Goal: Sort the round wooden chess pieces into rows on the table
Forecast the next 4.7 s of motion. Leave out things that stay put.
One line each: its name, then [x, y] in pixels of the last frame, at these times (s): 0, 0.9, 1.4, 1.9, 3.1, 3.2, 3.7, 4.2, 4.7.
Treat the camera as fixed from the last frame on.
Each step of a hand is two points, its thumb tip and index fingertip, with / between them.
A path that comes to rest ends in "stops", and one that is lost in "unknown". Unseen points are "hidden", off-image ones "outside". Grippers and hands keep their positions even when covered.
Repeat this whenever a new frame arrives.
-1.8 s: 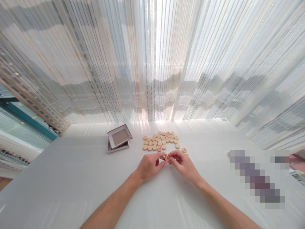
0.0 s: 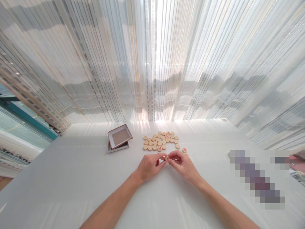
round wooden chess piece with red character: [167, 158] [167, 158] [167, 159] [168, 157] [193, 154] [193, 154] [194, 153] [196, 161] [192, 169]
right hand: [169, 159]/[168, 158] [170, 158]/[168, 158] [169, 158]/[169, 159] [169, 159]/[169, 158] [194, 150]/[194, 150] [194, 150]/[194, 150] [195, 153]/[194, 154] [197, 161]/[200, 162] [193, 169]/[200, 169]

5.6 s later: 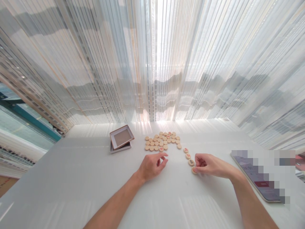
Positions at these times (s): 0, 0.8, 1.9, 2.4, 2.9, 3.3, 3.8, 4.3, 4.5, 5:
round wooden chess piece with red character: [162, 149] [162, 149] [162, 149] [162, 149] [162, 149] [162, 150] [164, 156] stops
left hand: [165, 161]/[168, 158] [165, 162]/[168, 158] [165, 161]/[168, 158] [161, 155]/[165, 154] [161, 155]/[164, 150] [162, 156]/[166, 154] [164, 159]/[167, 158] [165, 160]/[168, 158] [166, 162]/[170, 159] [167, 159]/[165, 155]
right hand: [195, 170]/[202, 168] [195, 169]/[202, 167] [194, 164]/[201, 167] [192, 149]/[194, 153] [178, 159]/[174, 154] [177, 160]/[173, 157] [176, 161]/[172, 160] [176, 161]/[172, 160] stops

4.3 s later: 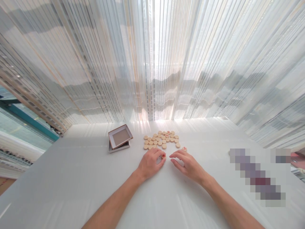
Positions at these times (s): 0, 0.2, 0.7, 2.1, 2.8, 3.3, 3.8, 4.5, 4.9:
round wooden chess piece with red character: [163, 156] [165, 158] [164, 156] [169, 158] [169, 160] [169, 157] [169, 156] [169, 161] [169, 160]
left hand: [164, 158]/[166, 157] [165, 161]/[168, 158] [165, 157]/[164, 154] [168, 158]/[171, 160] [167, 158]/[170, 165] [169, 160]/[169, 156] [169, 161]/[168, 155] [170, 166]/[170, 160] [170, 165]/[170, 158]

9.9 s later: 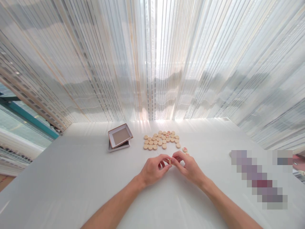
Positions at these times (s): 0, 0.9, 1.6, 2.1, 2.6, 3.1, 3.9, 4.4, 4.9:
round wooden chess piece with red character: [170, 161] [170, 160] [171, 160] [178, 157] [186, 153] [195, 151] [200, 178] [198, 178] [197, 177]
right hand: [173, 159]/[173, 162] [172, 162]/[172, 162] [173, 160]/[171, 161] [179, 158]/[174, 157] [187, 152]/[184, 152] [195, 151]/[196, 151] [202, 178]/[205, 174] [199, 178]/[201, 174] [198, 177]/[200, 172]

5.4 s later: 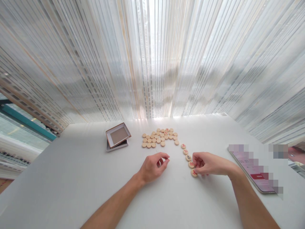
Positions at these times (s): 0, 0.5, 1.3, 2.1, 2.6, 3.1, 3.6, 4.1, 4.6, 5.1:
round wooden chess piece with red character: [167, 130] [167, 130] [167, 130] [167, 130] [167, 130] [165, 128] [165, 127] [169, 143] [166, 156] [163, 155]
left hand: [167, 161]/[169, 159] [167, 161]/[169, 159] [163, 156]/[165, 155] [150, 147]/[152, 145] [151, 147]/[153, 147] [151, 148]/[153, 147] [151, 148]/[153, 148] [153, 149]/[155, 149] [164, 156]/[163, 155] [166, 156]/[167, 158]
right hand: [197, 173]/[198, 168] [197, 172]/[198, 167] [195, 157]/[202, 160] [176, 143]/[179, 146] [171, 131]/[168, 129] [164, 129]/[163, 127] [164, 127]/[163, 126] [171, 143]/[168, 141] [168, 159]/[167, 157] [168, 162]/[162, 155]

